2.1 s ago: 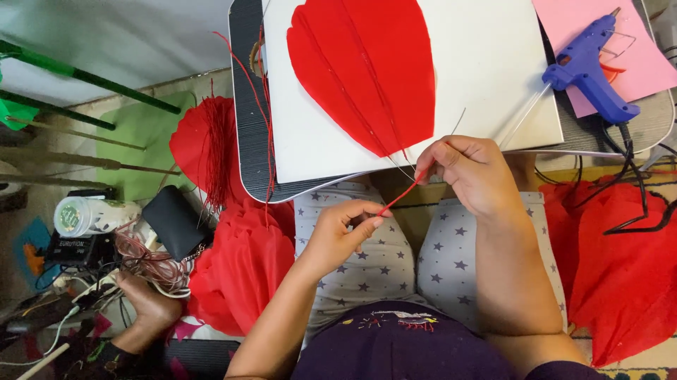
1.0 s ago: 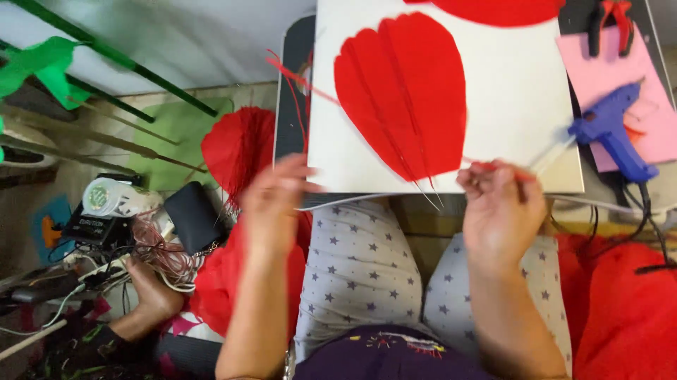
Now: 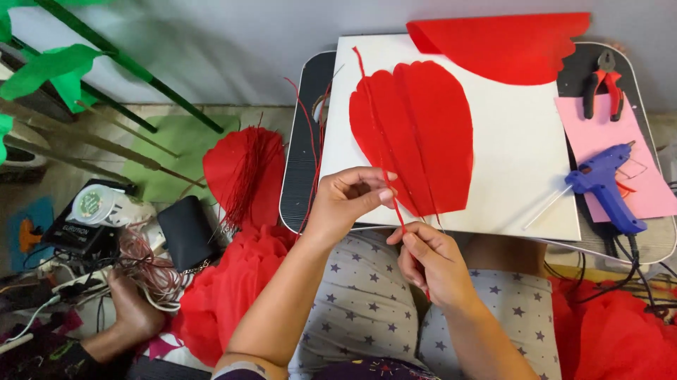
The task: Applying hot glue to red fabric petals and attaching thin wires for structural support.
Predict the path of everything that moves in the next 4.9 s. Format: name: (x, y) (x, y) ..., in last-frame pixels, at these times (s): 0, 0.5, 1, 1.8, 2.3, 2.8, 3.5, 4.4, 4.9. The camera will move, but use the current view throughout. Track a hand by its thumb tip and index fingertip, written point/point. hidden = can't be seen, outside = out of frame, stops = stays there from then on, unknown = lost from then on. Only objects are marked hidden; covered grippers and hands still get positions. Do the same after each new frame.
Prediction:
thin red-wrapped wire: (387, 177) (389, 183) (423, 180) (502, 172) (502, 172) (502, 172) (505, 166) (451, 173) (450, 170)
left hand: (393, 195)/(390, 178) (395, 194)/(390, 171) outside/(406, 372) (122, 346)/(89, 246) (435, 227)/(459, 137) (332, 182)/(364, 130) (422, 215)/(410, 175) (439, 134)/(440, 117) (450, 139)/(451, 138)
right hand: (411, 232)/(394, 239) (404, 234)/(390, 239) (430, 227)/(415, 230) (566, 203)/(573, 165) (652, 227)/(608, 155) (534, 195)/(519, 184) (486, 200)/(492, 198) (462, 245)/(472, 227) (455, 216)/(452, 194)

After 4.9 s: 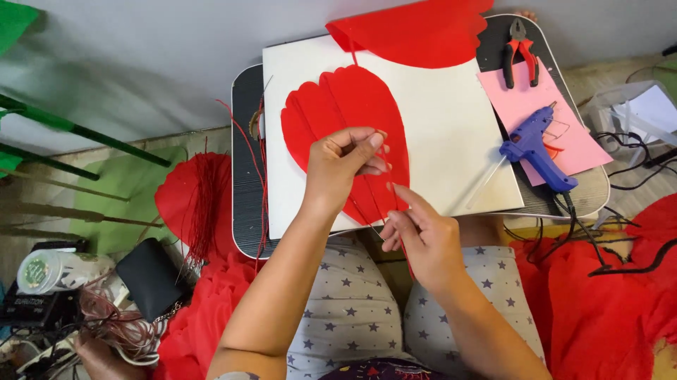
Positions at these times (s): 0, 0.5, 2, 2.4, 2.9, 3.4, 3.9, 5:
thin red-wrapped wire: (385, 167) (383, 170) (368, 144) (366, 146) (367, 145) (368, 144) (357, 143) (388, 183)
left hand: (377, 138)/(380, 135) (367, 118)/(373, 122) (354, 113)/(340, 84) (341, 112)/(335, 82) (343, 103)/(339, 79) (346, 105)/(337, 77) (329, 61)/(334, 63) (355, 74)/(357, 88)
right hand: (396, 215)/(390, 192) (396, 221)/(390, 198) (390, 200)/(390, 183) (385, 185)/(383, 173) (385, 181)/(381, 169) (387, 179)/(381, 167) (387, 204)/(382, 183) (373, 132)/(369, 134)

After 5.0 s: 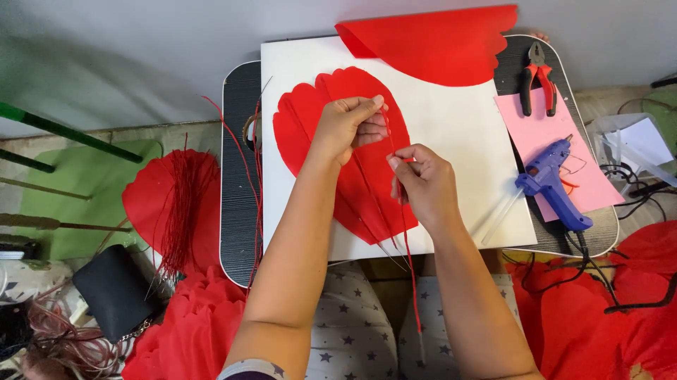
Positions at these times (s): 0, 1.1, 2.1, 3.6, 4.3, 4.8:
thin red-wrapped wire: (403, 211) (386, 164) stops
left hand: (379, 97)/(378, 111) (354, 96)/(347, 81) (366, 127)/(356, 97) (377, 131)/(359, 95) (387, 151)/(360, 96) (388, 152)/(358, 102)
right hand: (394, 160)/(390, 161) (419, 238)/(414, 226) (407, 225)/(402, 213) (421, 245)/(420, 232) (418, 248)/(417, 232) (416, 253)/(416, 236)

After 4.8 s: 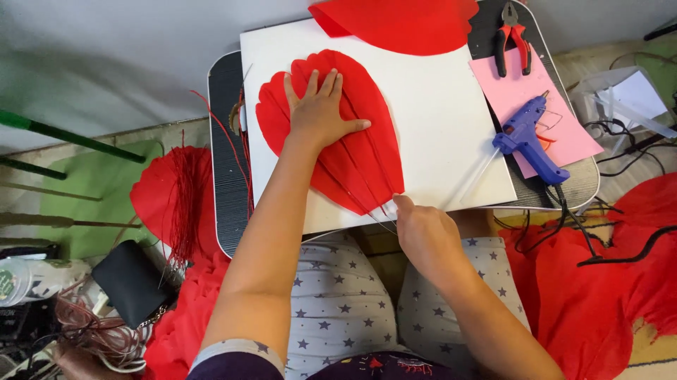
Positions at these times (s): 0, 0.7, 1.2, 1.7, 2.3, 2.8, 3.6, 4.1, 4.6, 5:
thin red-wrapped wire: (368, 137) (372, 135) (356, 129) (346, 132) (337, 126) (349, 124) (354, 118) stops
left hand: (370, 124)/(337, 77) (371, 146)/(337, 74) (366, 145)/(328, 73) (364, 147)/(325, 70) (362, 142)/(329, 72) (371, 142)/(333, 71) (362, 113)/(323, 51) outside/(120, 218) (274, 249)/(358, 147) (280, 195)/(365, 130)
right hand: (403, 214)/(402, 198) (404, 202)/(405, 194) (331, 58)/(333, 62) (334, 55)/(338, 59) (370, 83)/(369, 86) (397, 215)/(396, 197) (443, 206)/(438, 184) (452, 279)/(500, 275) (581, 236)/(507, 148) (560, 209)/(477, 137)

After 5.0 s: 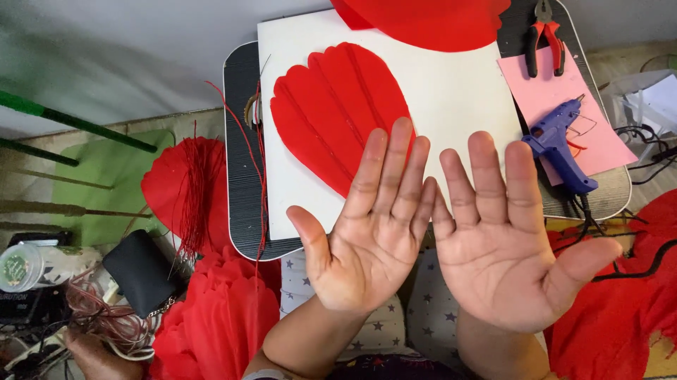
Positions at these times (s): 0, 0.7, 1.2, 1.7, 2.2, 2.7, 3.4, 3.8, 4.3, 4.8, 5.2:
thin red-wrapped wire: (374, 111) (374, 111) (386, 143) (386, 137) (383, 140) (382, 141) (385, 145) (389, 144) (386, 144) (371, 140) (353, 135)
blue hot glue gun: (553, 138) (553, 138) (553, 138) (553, 138) (553, 138) (553, 138) (553, 138) (553, 138) (553, 138) (541, 128) (430, 56)
left hand: (293, 208)/(386, 141) (332, 113)/(334, 106) (362, 106)/(358, 76) (386, 141)/(358, 76) (383, 149)/(357, 76) (383, 149)/(356, 74) (384, 152)/(357, 79) (388, 149)/(362, 84) (386, 150)/(360, 88) (381, 152)/(350, 91) (369, 150)/(343, 92)
right hand: (604, 241)/(509, 153) (438, 211)/(437, 198) (411, 210)/(414, 195) (414, 209)/(413, 196) (413, 207)/(411, 195) (407, 189)/(398, 176) (400, 188)/(397, 177) (400, 185)/(397, 176) (468, 172)/(473, 148) (539, 155)/(565, 132) (431, 62)/(430, 75)

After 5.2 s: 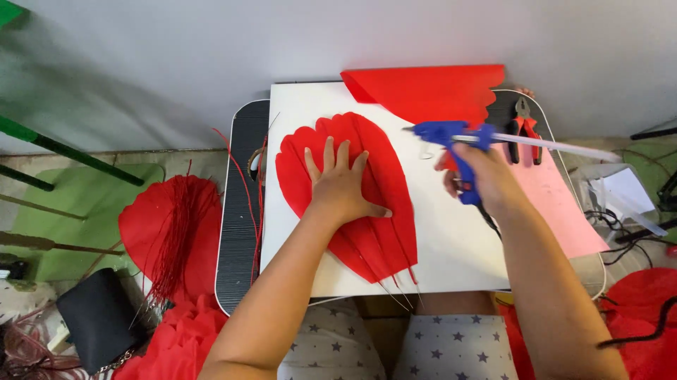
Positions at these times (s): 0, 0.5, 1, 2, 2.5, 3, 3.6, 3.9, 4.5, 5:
blue hot glue gun: (457, 140) (413, 139) (406, 136) (394, 105) (390, 97) (408, 110) (418, 146) (419, 145) (432, 161) (447, 184)
right hand: (459, 146)/(454, 156) (406, 143)/(412, 166) (401, 142)/(410, 164) (389, 115)/(397, 136) (386, 107)/(394, 128) (399, 119)/(404, 139) (412, 154)/(417, 178) (413, 153)/(419, 178) (422, 168)/(433, 196) (438, 192)/(451, 218)

